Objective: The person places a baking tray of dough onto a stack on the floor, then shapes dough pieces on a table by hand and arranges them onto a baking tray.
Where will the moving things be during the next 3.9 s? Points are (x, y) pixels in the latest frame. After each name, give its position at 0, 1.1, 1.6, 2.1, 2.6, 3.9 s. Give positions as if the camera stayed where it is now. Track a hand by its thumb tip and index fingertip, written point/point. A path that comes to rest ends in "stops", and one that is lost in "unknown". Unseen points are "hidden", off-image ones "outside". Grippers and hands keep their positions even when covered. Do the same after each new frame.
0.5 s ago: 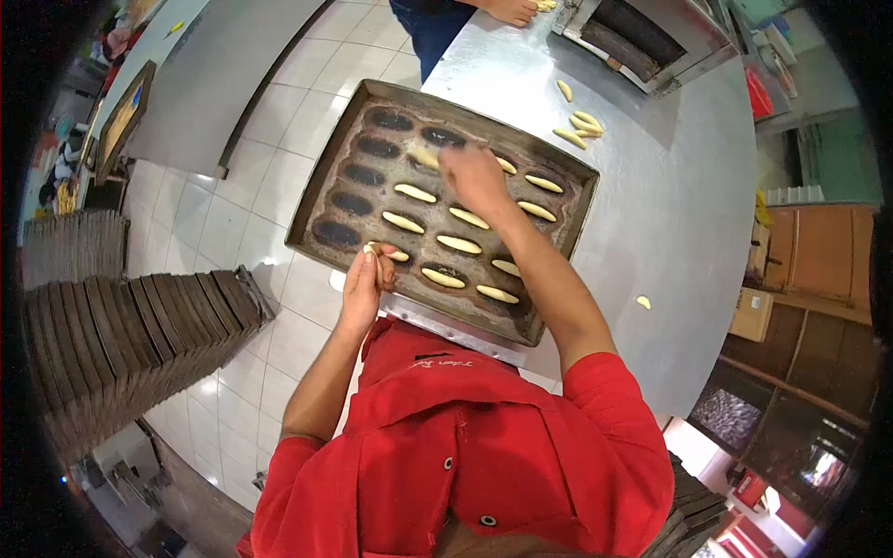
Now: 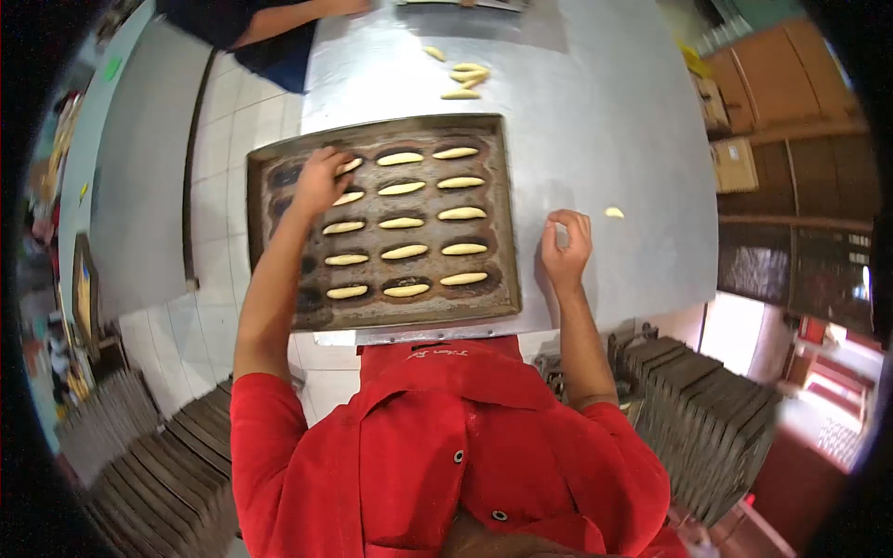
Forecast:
small tapered dough piece: (614, 212) (614, 212) (611, 210) (597, 249) hidden (555, 212)
left hand: (347, 173)/(349, 156) (318, 199)/(316, 181) (330, 220)/(327, 204) (334, 209)/(329, 194) (388, 301)/(386, 290) (386, 355)/(383, 347)
right hand: (551, 222)/(553, 218) (609, 231)/(619, 229) (610, 209)/(611, 199) (606, 211)/(618, 194) (550, 243)/(579, 210) (561, 214)/(561, 205)

